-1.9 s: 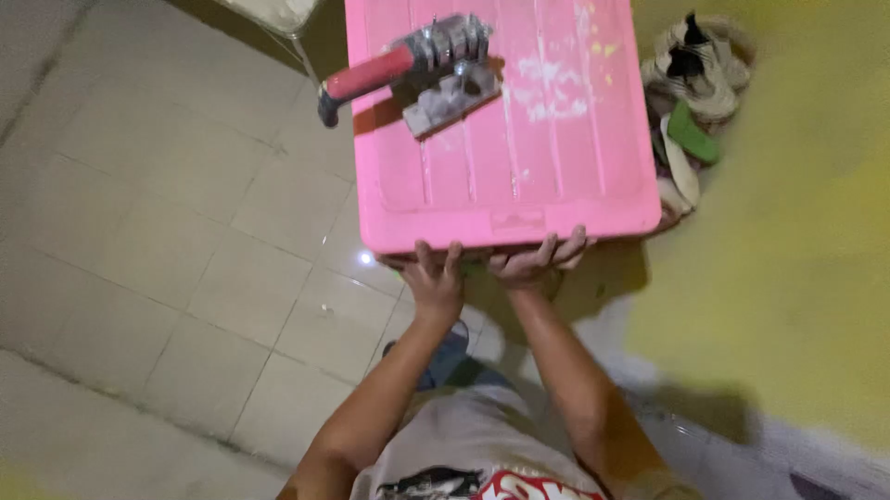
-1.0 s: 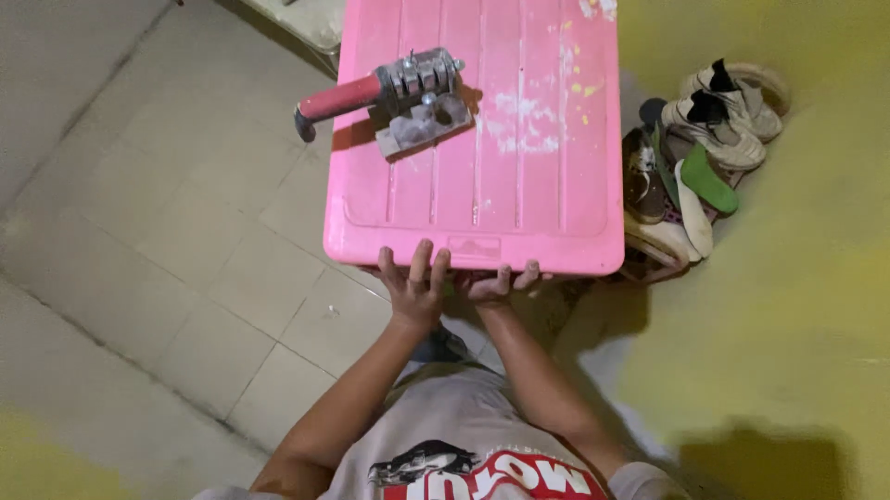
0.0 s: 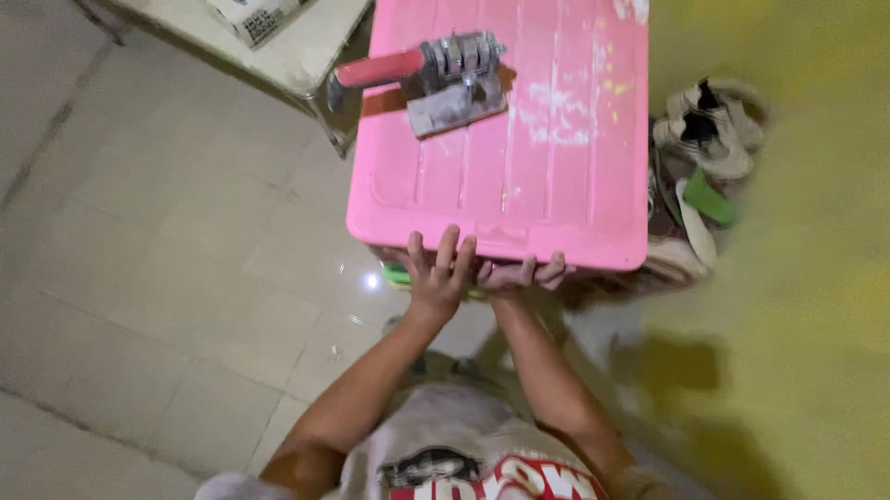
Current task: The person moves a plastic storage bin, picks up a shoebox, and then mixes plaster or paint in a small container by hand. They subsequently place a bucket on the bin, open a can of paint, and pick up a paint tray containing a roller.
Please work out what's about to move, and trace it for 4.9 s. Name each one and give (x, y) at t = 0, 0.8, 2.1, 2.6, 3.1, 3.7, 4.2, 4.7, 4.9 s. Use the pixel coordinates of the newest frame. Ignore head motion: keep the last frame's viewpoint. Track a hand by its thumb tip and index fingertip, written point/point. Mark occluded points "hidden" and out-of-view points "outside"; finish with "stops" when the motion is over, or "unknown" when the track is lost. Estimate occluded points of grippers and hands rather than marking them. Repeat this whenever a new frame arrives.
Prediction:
pink-topped plastic storage drawer bin: (503, 122) (466, 118) (472, 288) (481, 147) (489, 17) (489, 46) (483, 63) (472, 73) (469, 76)
left hand: (463, 257)/(468, 240) (380, 226)/(372, 223) (356, 385)/(326, 371) (354, 247)/(324, 228) (353, 142)/(320, 118) (357, 168)/(326, 149) (395, 217)/(394, 190) (383, 233)/(386, 201) (372, 245)/(375, 214)
right hand: (473, 249)/(517, 242) (533, 231)/(609, 239) (554, 403)/(580, 402) (564, 280)/(594, 278) (591, 186)/(625, 183) (579, 203)/(612, 200) (464, 223)/(497, 199) (403, 249)/(446, 222) (401, 256)/(443, 231)

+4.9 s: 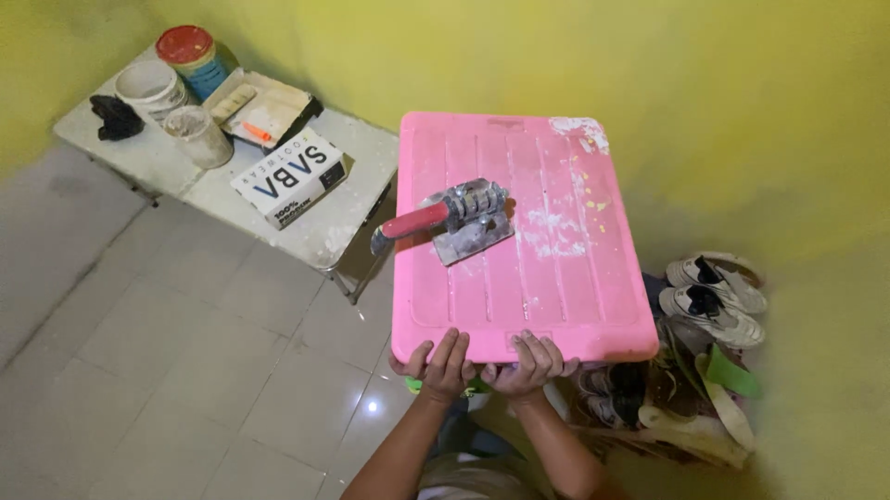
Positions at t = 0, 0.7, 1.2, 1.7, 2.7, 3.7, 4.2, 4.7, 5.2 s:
pink-topped plastic storage drawer bin: (517, 236) (512, 173) (512, 161) (507, 145) (476, 118) (443, 106) (442, 86) (438, 94) (434, 86)
left hand: (467, 360)/(464, 336) (464, 277)/(459, 261) (461, 262)/(455, 246) (441, 230)/(437, 214) (422, 228)/(415, 214) (384, 203)/(383, 188) (372, 169)/(369, 152) (371, 179)/(367, 161) (396, 179)/(398, 166)
right hand: (490, 365)/(515, 341) (486, 279)/(508, 259) (487, 268)/(506, 252) (462, 236)/(484, 223) (438, 229)/(462, 213) (390, 198)/(418, 183) (380, 167)/(403, 154) (384, 183)/(405, 164) (433, 179)/(452, 163)

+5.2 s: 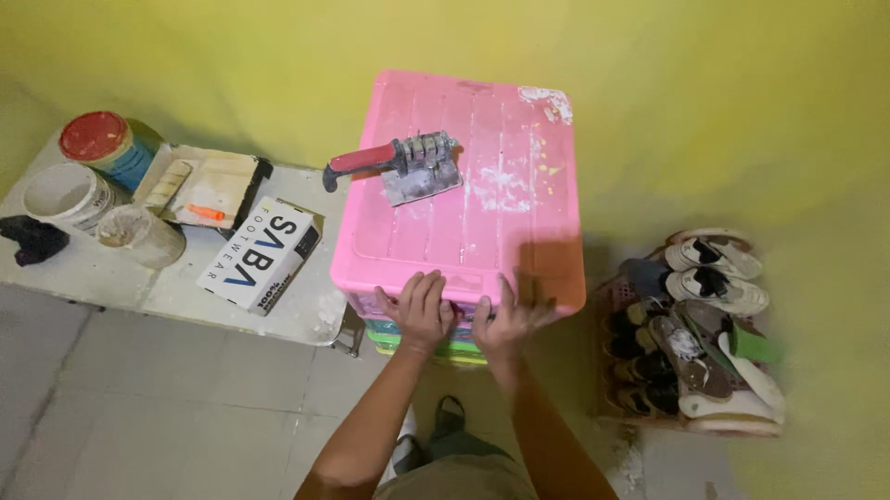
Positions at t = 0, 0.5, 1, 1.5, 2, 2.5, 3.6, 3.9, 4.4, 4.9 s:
pink-topped plastic storage drawer bin: (464, 194) (473, 196) (468, 188) (466, 177) (471, 182) (478, 179) (461, 174) (458, 162) (473, 180) (480, 199)
left hand: (445, 299)/(440, 280) (448, 304)/(448, 276) (446, 292)/(446, 271) (455, 288)/(449, 264) (461, 292)/(455, 267) (464, 286)/(462, 268) (429, 273)/(424, 247) (426, 270)/(421, 243) (471, 292)/(469, 263) (531, 348)/(518, 311)
right hand: (487, 298)/(503, 276) (475, 288)/(492, 273) (467, 287)/(487, 271) (482, 282)/(500, 264) (490, 291)/(506, 271) (493, 279)/(514, 264) (446, 278)/(469, 262) (443, 272)/(468, 254) (489, 304)/(505, 273) (571, 341)/(579, 303)

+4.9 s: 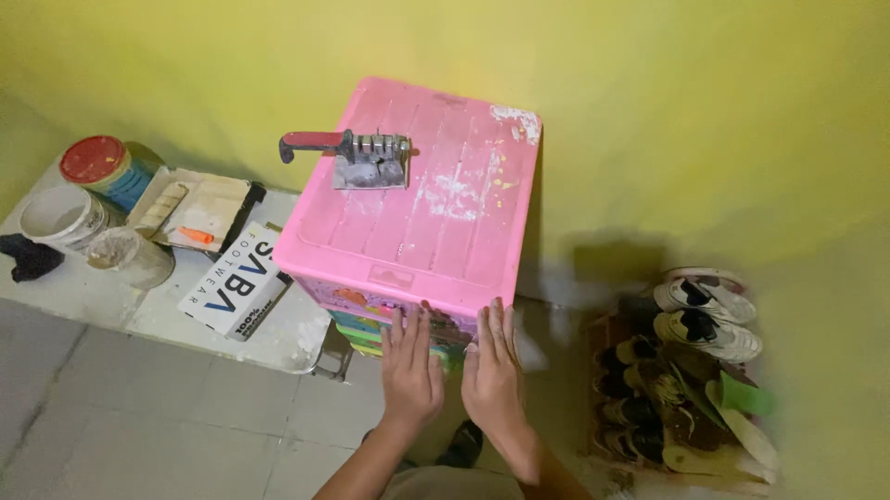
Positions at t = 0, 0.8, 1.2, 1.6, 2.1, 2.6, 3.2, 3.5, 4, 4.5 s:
left hand: (434, 353)/(422, 314) (450, 368)/(448, 323) (499, 365)/(497, 318) (581, 352)/(576, 310) (591, 314)/(584, 275) (575, 241)/(565, 202) (557, 201)/(533, 175) (558, 199)/(522, 174) (545, 195)/(516, 175) (539, 198)/(512, 178)
right hand: (474, 347)/(484, 309) (498, 370)/(521, 337) (572, 366)/(593, 333) (639, 360)/(648, 325) (619, 307)/(621, 273) (580, 224)/(574, 192) (554, 173)/(542, 150) (538, 167)/(531, 135) (531, 163)/(517, 137) (535, 158)/(516, 142)

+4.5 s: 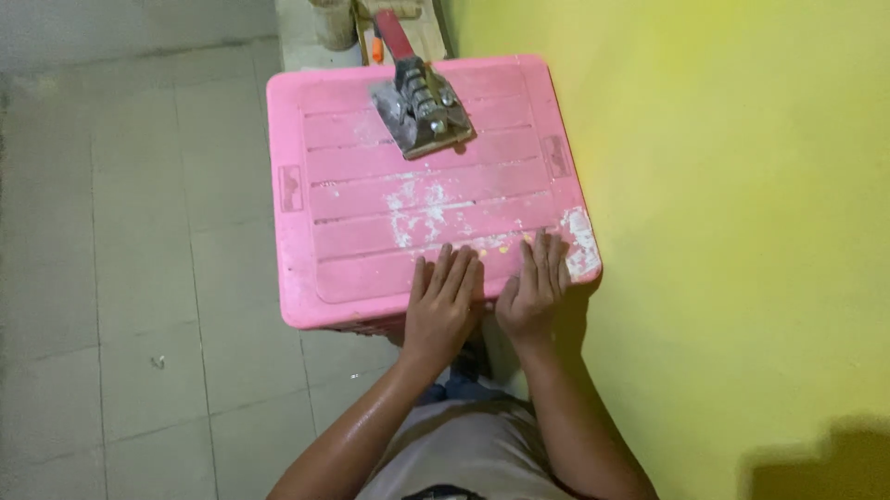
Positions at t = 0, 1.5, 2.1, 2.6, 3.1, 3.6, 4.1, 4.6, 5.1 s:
pink-topped plastic storage drawer bin: (428, 190) (427, 186) (435, 192) (435, 198) (434, 196) (440, 190) (466, 194) stops
left hand: (476, 301)/(471, 257) (461, 292)/(465, 263) (450, 307)/(445, 278) (437, 312)/(425, 287) (426, 312)/(417, 287) (420, 319)/(413, 290) (343, 383)/(323, 349) (230, 442)/(211, 411) (182, 424)/(167, 399)
right hand: (523, 274)/(528, 242) (520, 278)/(517, 249) (500, 288)/(491, 263) (476, 294)/(477, 267) (469, 292)/(468, 268) (464, 294)/(464, 267) (400, 337)/(404, 298) (290, 390)/(285, 347) (234, 385)/(220, 347)

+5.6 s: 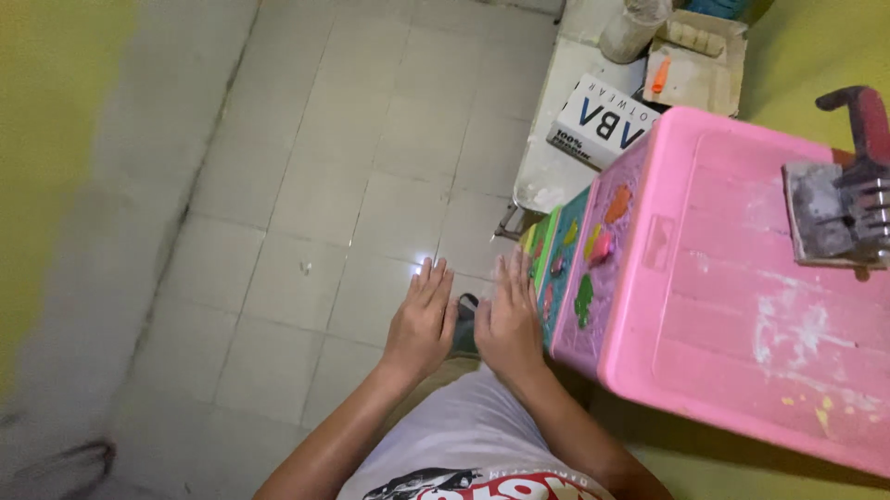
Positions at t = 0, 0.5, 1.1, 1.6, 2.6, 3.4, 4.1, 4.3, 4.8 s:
white SABA Footwear shoebox: (602, 125) (602, 125) (602, 125) (602, 125) (602, 125) (578, 99) (573, 53) (551, 49) (494, 75)
left hand: (454, 299)/(448, 270) (440, 218)/(442, 193) (359, 114)/(371, 97) (423, 69)/(438, 58) (509, 47)/(517, 52) (531, 56)/(542, 52) outside/(523, 7) outside (427, 8)/(454, 27)
right hand: (487, 299)/(502, 257) (467, 232)/(496, 189) (407, 146)/(441, 117) (450, 111)/(489, 99) (537, 64)/(558, 82) (528, 75)/(518, 107) (500, 28)/(499, 63) (471, 19)/(472, 56) (406, 43)/(410, 84)

